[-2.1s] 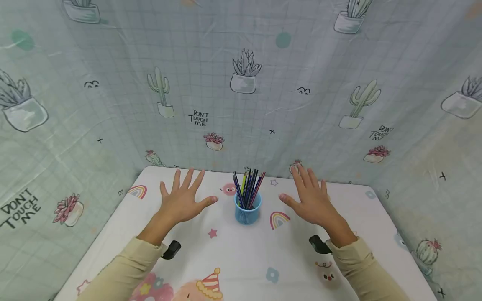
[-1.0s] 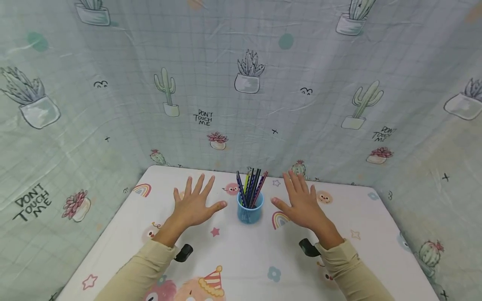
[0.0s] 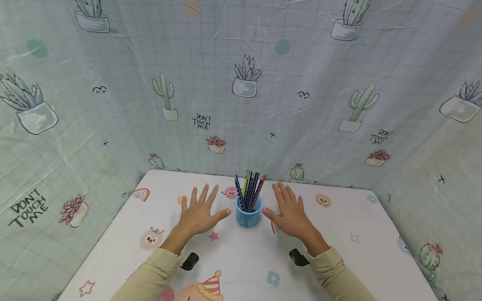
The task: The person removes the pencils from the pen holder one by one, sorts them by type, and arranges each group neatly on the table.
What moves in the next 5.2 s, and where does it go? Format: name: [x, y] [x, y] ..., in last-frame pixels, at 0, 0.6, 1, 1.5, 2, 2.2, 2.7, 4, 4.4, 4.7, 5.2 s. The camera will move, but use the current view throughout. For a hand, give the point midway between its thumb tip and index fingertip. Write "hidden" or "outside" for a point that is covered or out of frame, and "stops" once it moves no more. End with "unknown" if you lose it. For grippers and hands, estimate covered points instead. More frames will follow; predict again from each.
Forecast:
right hand: [267, 197] [265, 199] [264, 201] [263, 203] [263, 205] [262, 205] [257, 207] [246, 207] stops

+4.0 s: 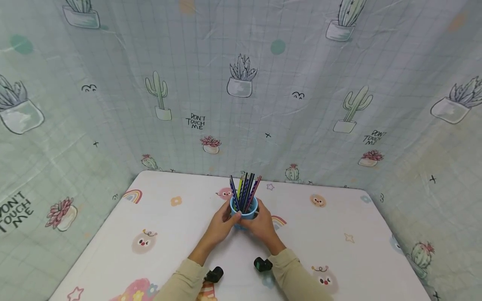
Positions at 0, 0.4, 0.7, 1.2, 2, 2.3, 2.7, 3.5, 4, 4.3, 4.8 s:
blue pencil with white dots: [235, 194] [235, 194] [235, 194] [235, 194] [236, 198] [233, 196] [231, 191] [226, 185] [217, 190] [208, 193] [191, 198]
left hand: [235, 204] [234, 204] [233, 201] [229, 189] [231, 184] [227, 180] [224, 174] [214, 163] [207, 162] [203, 164] [191, 167]

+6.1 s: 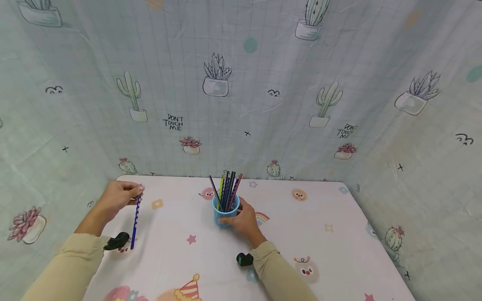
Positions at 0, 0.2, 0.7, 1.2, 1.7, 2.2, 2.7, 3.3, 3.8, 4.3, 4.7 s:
blue pencil with white dots: [136, 217] [134, 218] [131, 224] [134, 228] [143, 233] [148, 238] [151, 240] stops
left hand: [142, 189] [140, 191] [138, 198] [141, 204] [149, 210] [155, 216] [160, 217] [162, 219] [161, 221] [160, 222] [161, 215]

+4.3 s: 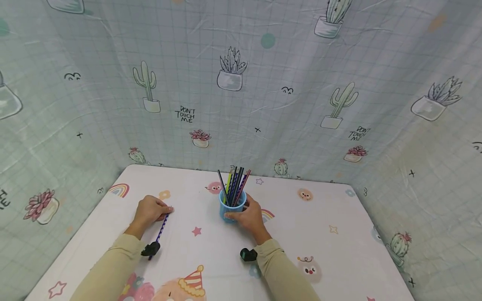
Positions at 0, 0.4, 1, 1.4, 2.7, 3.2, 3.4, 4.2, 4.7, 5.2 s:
left hand: [167, 212] [168, 205] [181, 196] [186, 195] [213, 195] [224, 197] [227, 196] stops

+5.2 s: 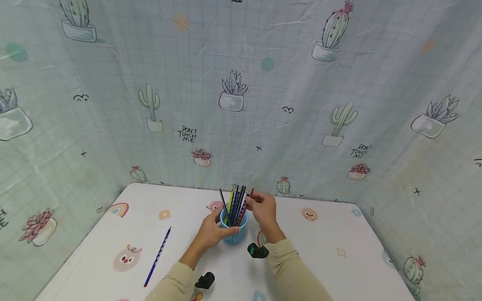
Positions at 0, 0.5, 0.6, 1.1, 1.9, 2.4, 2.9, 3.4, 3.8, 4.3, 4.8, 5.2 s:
red pencil: [244, 207] [250, 206] [251, 205] [263, 197] [270, 206] [274, 214] [276, 221] [278, 224] [279, 227] [281, 233] [282, 237] [281, 242]
right hand: [245, 197] [254, 192] [256, 190] [270, 183] [276, 188] [277, 192] [277, 197] [276, 202] [277, 206] [277, 213] [277, 217] [277, 221]

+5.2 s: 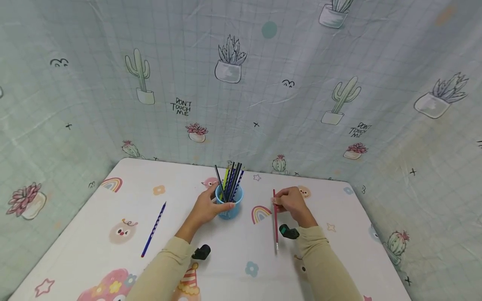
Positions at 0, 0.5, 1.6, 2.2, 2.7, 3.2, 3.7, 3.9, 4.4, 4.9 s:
red pencil: [276, 220] [274, 226] [271, 235] [267, 237] stops
right hand: [272, 200] [271, 205] [268, 215] [267, 218] [266, 215] [258, 207] [234, 199] [228, 198] [226, 201] [226, 201]

